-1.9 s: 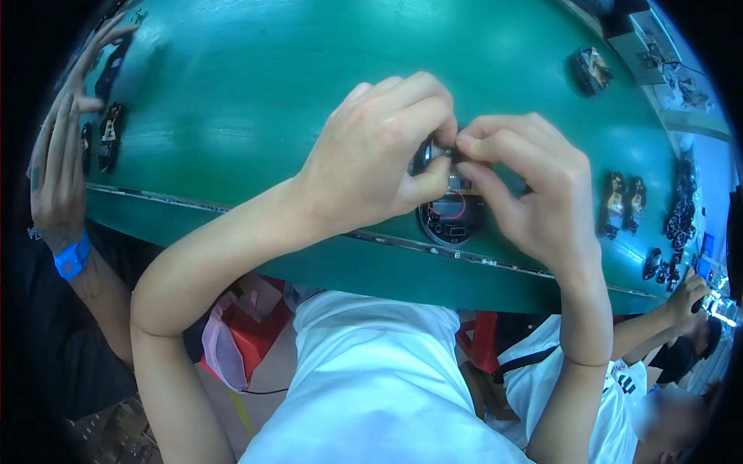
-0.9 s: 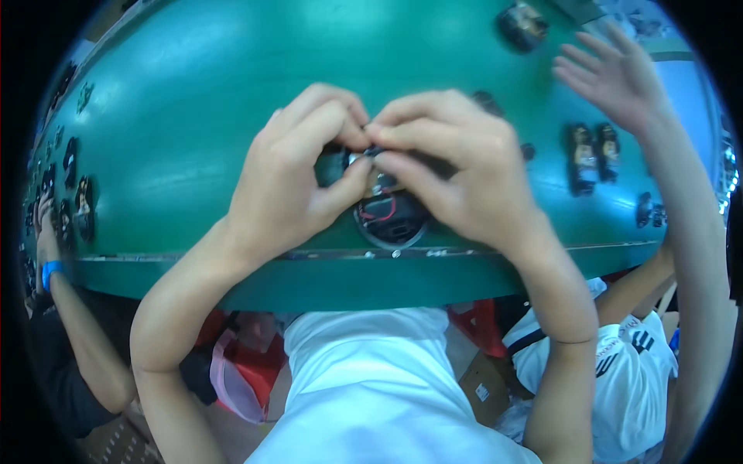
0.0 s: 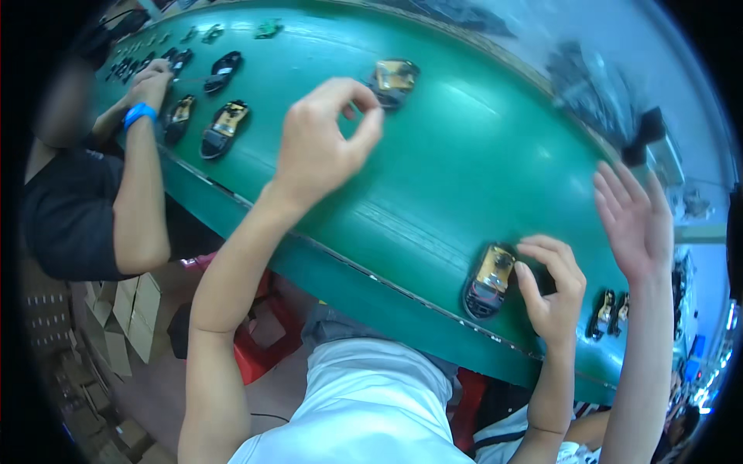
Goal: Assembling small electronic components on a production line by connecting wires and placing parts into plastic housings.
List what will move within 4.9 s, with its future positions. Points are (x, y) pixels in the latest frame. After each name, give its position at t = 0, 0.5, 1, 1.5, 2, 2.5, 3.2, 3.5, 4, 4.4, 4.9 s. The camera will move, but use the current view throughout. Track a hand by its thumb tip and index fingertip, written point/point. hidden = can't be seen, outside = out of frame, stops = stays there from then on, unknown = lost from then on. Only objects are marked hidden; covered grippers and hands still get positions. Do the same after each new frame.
black mouse base with circuit board: (391, 85) (430, 108) (456, 132) (457, 135) (462, 149) (476, 172) (474, 166) (478, 177) (488, 180) stops
yellow circuit board with red wire: (396, 75) (433, 100) (454, 124) (483, 125) (444, 203) (438, 210) (443, 214) (458, 211) (491, 168) stops
left hand: (385, 119)/(376, 103) (428, 148)/(407, 76) (429, 115)/(449, 99) (446, 120)/(453, 97) (449, 144)/(463, 128) (453, 148)/(465, 131) (460, 148)/(471, 135) (463, 152)/(475, 138) (467, 154)/(481, 140) (462, 155)/(488, 140) (478, 183)/(495, 140)
right hand: (523, 271)/(529, 253) (468, 155)/(479, 123) (466, 151)/(474, 112) (460, 145)/(480, 98) (459, 198)/(453, 172) (486, 165)/(487, 156) (436, 242)/(435, 201) (452, 224)/(456, 190) (478, 178)/(495, 153) (479, 176)/(494, 153) (485, 192)/(504, 156)

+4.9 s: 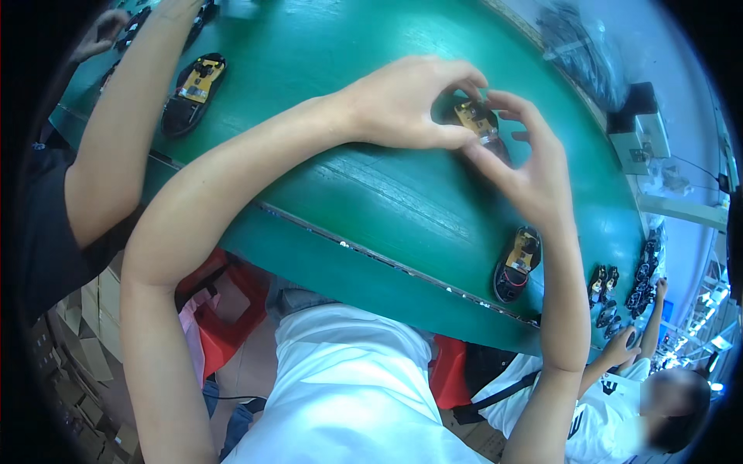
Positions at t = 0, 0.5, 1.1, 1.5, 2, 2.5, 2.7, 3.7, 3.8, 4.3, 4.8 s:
black mouse base with circuit board: (477, 130) (484, 149) (470, 174) (470, 180) (469, 184) (469, 194) (472, 193) (495, 216) (504, 231) (516, 227) (516, 269)
yellow circuit board with red wire: (475, 118) (476, 129) (465, 151) (463, 159) (466, 161) (464, 173) (465, 175) (468, 187) (480, 203) hidden hidden
bunch of black scroll wheels: (563, 266) (563, 266) (563, 266) (563, 266) (563, 266) (563, 266) (563, 266) (563, 266) (563, 266) (562, 260) (548, 202)
left hand: (460, 132)/(480, 87) (467, 134)/(480, 97) (455, 155)/(459, 126) (446, 170)/(450, 139) (449, 166)/(462, 141) (450, 175)/(463, 148) (454, 179)/(469, 151) (443, 239)/(510, 174) (452, 252)/(520, 189) (493, 295)/(548, 262) (485, 291)/(529, 278)
right hand: (469, 142)/(490, 104) (480, 186)/(500, 139) (479, 216)/(486, 182) (492, 206)/(500, 166) (503, 174)/(502, 152) (490, 170)/(491, 163) (490, 174)/(490, 163) (497, 285)/(536, 248) (500, 280)/(543, 242) (541, 286)/(591, 263) (550, 213)/(565, 198)

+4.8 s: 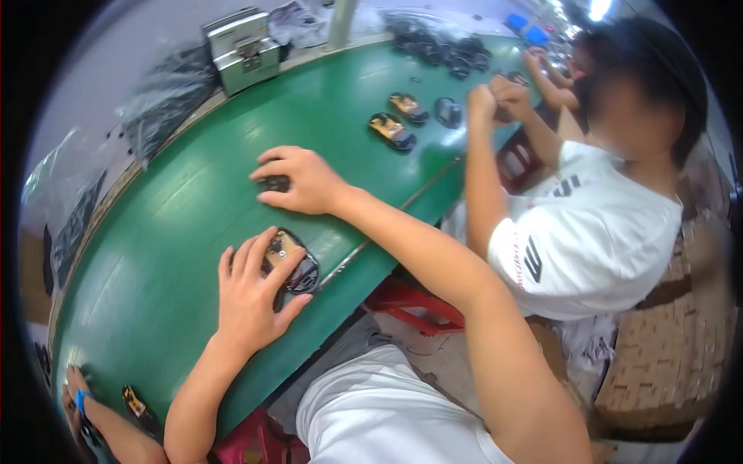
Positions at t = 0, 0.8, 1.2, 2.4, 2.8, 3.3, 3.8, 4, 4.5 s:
black mouse base with circuit board: (293, 258) (403, 171) hidden hidden hidden (399, 164) stops
black mouse base with circuit board: (272, 278) hidden hidden hidden hidden (369, 174) stops
black mouse base with circuit board: (139, 407) (139, 407) (139, 407) (139, 407) (139, 407) (165, 349) (215, 314) stops
bunch of black scroll wheels: (274, 182) (169, 187) (190, 155) (195, 157) (202, 155) (184, 203) (220, 222) (232, 204) (232, 204)
black scroll wheel: hidden hidden hidden hidden hidden hidden hidden (191, 258) (206, 272)
left hand: (302, 301)/(299, 255) (400, 202)/(398, 172) (355, 217)/(344, 184) (344, 300)/(332, 246) (184, 399)/(172, 392) (190, 347)/(158, 334) (186, 275)/(174, 259) (192, 270)/(187, 260) (190, 278)/(194, 274)
right hand: (264, 200)/(256, 178) (163, 207)/(162, 195) (179, 171)/(176, 164) (173, 160)/(176, 153) (171, 163)/(174, 156) (170, 224)/(161, 215) (206, 244)/(190, 236) (204, 260)/(187, 250) (215, 279)/(196, 265)

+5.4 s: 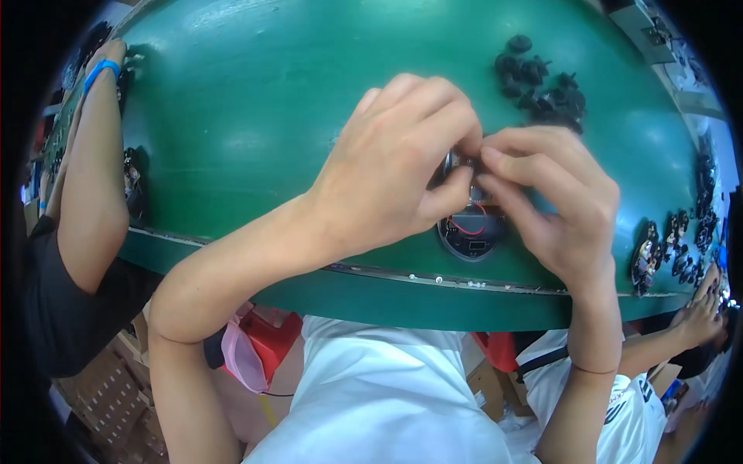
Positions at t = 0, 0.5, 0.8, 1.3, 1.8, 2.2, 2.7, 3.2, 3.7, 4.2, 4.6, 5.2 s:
black mouse base with circuit board: (469, 206) (472, 206) (482, 209) (501, 213) (541, 221) (580, 250) stops
black mouse base with circuit board: (136, 182) (136, 182) (136, 182) (136, 182) (136, 182) (136, 182) (318, 215) (459, 206) (450, 220) (462, 220) (476, 239) (483, 211)
bunch of black scroll wheels: (540, 87) (540, 87) (540, 87) (540, 87) (540, 87) (540, 87) (540, 87) (540, 87) (540, 87) (559, 97) (574, 106) (596, 122)
black scroll wheel: (477, 166) (471, 165) (469, 163) (494, 173) hidden hidden hidden hidden hidden hidden hidden hidden
black scroll wheel: hidden hidden hidden (560, 179) (615, 146) (576, 145) (550, 168) (471, 155) (468, 163) (484, 155) hidden hidden
left hand: (447, 166)/(458, 148) (438, 168)/(446, 151) (438, 172)/(450, 157) (440, 230)/(463, 165) (512, 245)/(526, 191) (300, 136)/(264, 98) (383, 215)/(370, 167) (441, 172)/(436, 135) (440, 165)/(442, 146) (456, 160)/(455, 136) (454, 168)/(454, 148) (457, 185)/(473, 151)
right hand: (490, 179)/(499, 162) (486, 180)/(499, 162) (486, 183)/(496, 165) (557, 193)/(569, 175) (608, 154)/(617, 142) (578, 160)/(577, 146) (537, 188)/(531, 148) (485, 165)/(478, 131) (480, 178)/(484, 158) (501, 166)/(495, 140) (486, 185)/(490, 153) (579, 172)/(608, 83)

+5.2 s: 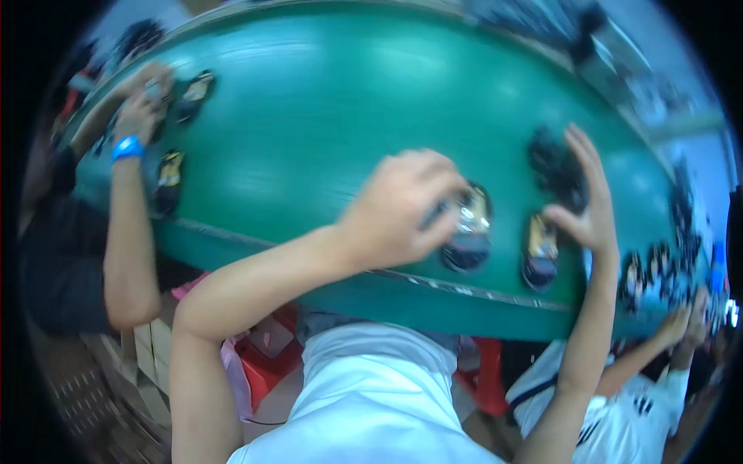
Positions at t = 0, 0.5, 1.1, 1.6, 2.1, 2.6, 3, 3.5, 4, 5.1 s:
black mouse base with circuit board: (467, 227) (489, 240) (496, 248) stops
black mouse base with circuit board: (165, 170) (165, 170) (165, 170) (250, 162) (463, 228) (448, 215) (457, 227) (457, 227) (465, 227) (476, 236)
bunch of black scroll wheels: (557, 168) (556, 152) (562, 176) (567, 153) (549, 155) (559, 160) stops
black scroll wheel: hidden hidden hidden hidden hidden (542, 149) (498, 200) (506, 189) (482, 196) (488, 203)
left hand: (448, 217)/(461, 192) (482, 225)/(488, 206) (334, 192)/(327, 165) (286, 191)/(267, 147) (458, 205)/(473, 191) (444, 197)/(457, 175) (472, 213)/(473, 191) (486, 194)/(479, 184) (461, 198)/(466, 181) (468, 201)/(474, 188)
right hand: (545, 209)/(567, 136) (538, 157)/(537, 127) (549, 181)/(549, 156) (554, 153)/(558, 137) (532, 154)/(535, 135) (538, 165)/(541, 141) (498, 212)/(499, 183) (498, 200)/(500, 167) (482, 207)/(490, 185) (497, 214)/(501, 196)

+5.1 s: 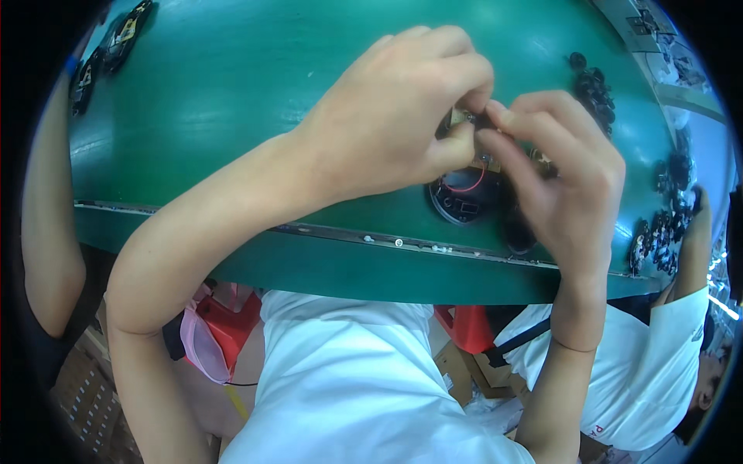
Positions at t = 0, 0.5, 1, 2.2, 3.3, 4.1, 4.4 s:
black mouse base with circuit board: (464, 168) (472, 165) (474, 168) (514, 174) (514, 174) hidden hidden
black mouse base with circuit board: (128, 35) (128, 35) (128, 35) (167, 7) (385, 146) (392, 159) (389, 175)
bunch of black scroll wheels: (592, 90) (592, 90) (592, 90) outside (474, 122) (473, 109) (473, 109)
black scroll wheel: hidden hidden hidden hidden hidden (478, 134) (462, 131)
left hand: (452, 117)/(462, 98) (452, 124)/(466, 105) (457, 133)/(476, 115) (209, 19)/outside (362, 121)/(379, 81) (367, 136)/(393, 99) (411, 170)/(413, 131)
right hand: (495, 138)/(503, 113) (500, 139)/(502, 116) (508, 144)/(508, 122) outside (441, 126)/(442, 105) (467, 147)/(496, 100) (441, 147)/(478, 108)

